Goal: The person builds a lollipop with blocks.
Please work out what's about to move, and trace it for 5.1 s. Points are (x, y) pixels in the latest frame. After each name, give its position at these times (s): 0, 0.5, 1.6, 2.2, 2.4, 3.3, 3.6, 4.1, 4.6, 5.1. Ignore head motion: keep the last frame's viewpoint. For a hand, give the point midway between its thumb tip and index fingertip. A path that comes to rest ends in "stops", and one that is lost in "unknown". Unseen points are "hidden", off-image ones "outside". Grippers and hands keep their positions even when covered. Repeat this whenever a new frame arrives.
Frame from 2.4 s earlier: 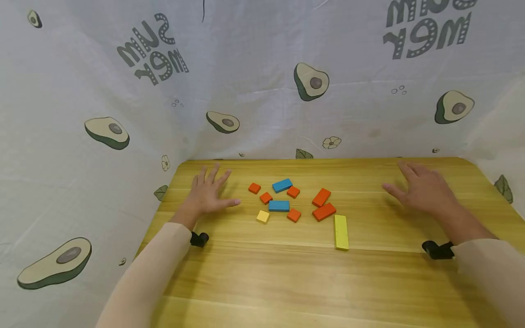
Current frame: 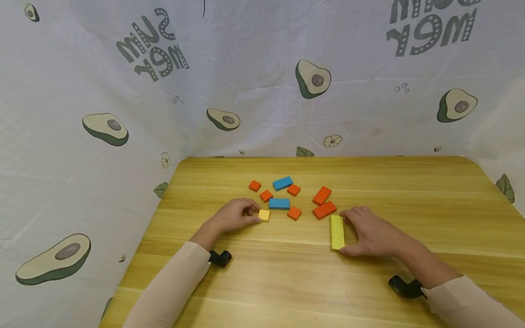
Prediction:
long yellow block: (337, 232) (314, 240) (293, 244) stops
small yellow square block: (264, 215) (264, 215) (264, 215) (271, 219) (280, 221) (290, 215) (293, 216) stops
left hand: (271, 217) (270, 217) (270, 217) (277, 221) (286, 223) (296, 217) stops
right hand: (350, 235) (327, 242) (305, 245) stops

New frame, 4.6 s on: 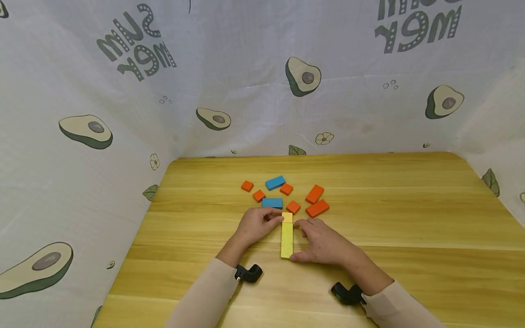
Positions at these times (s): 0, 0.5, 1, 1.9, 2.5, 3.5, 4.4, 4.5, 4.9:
orange rectangular block: (317, 209) (317, 209) (317, 209) (317, 209) (314, 210) (296, 211) (289, 208) stops
left hand: (293, 217) (294, 216) (299, 228) stops
right hand: (302, 245) (302, 244) (301, 243) (333, 208) (330, 214) (314, 216) (305, 210) stops

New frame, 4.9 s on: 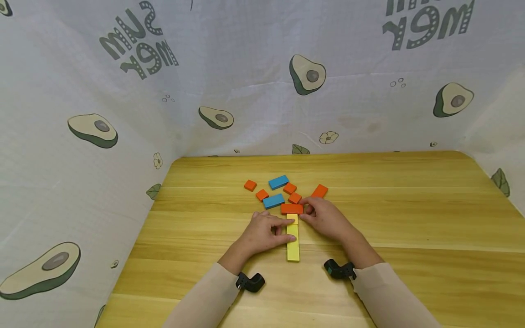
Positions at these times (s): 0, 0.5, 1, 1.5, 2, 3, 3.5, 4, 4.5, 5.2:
right hand: (310, 212) (310, 211) (310, 211) (310, 212) (310, 211) (309, 212) (310, 204) (307, 202) (304, 198) (299, 200)

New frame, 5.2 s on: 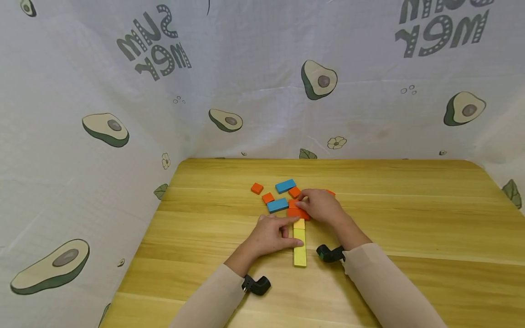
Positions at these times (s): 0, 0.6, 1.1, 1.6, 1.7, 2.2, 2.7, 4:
small orange square block: (294, 193) (294, 193) (294, 193) (294, 193) (294, 193) (294, 192) (296, 192) (305, 203)
right hand: (307, 204) (306, 205) (306, 204) (306, 204) (306, 203) (306, 192) (306, 191) (318, 204)

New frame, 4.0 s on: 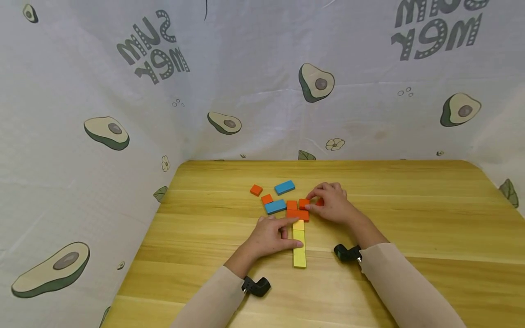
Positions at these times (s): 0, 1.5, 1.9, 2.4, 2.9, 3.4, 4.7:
left hand: (312, 234) (311, 234) (311, 234) (311, 234) (311, 234) (311, 234) (281, 209)
right hand: (317, 205) (330, 195) (337, 202) (337, 204) (329, 203) stops

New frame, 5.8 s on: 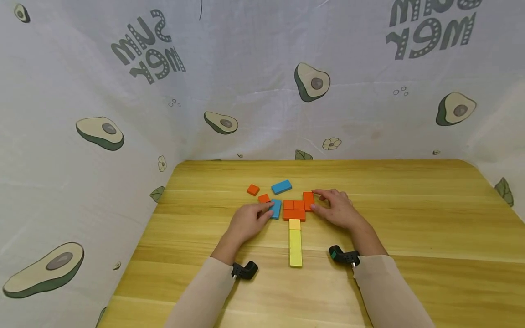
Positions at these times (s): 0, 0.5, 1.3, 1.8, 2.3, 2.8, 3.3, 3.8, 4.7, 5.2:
small orange square block: (263, 199) (263, 199) (263, 199) (263, 199) (266, 200) (266, 202) (265, 201) (291, 193) (298, 196) (298, 195)
left hand: (283, 208) (286, 201) (288, 201) (284, 198) (272, 206) (274, 203) (274, 202) (300, 194) (307, 194) (301, 186)

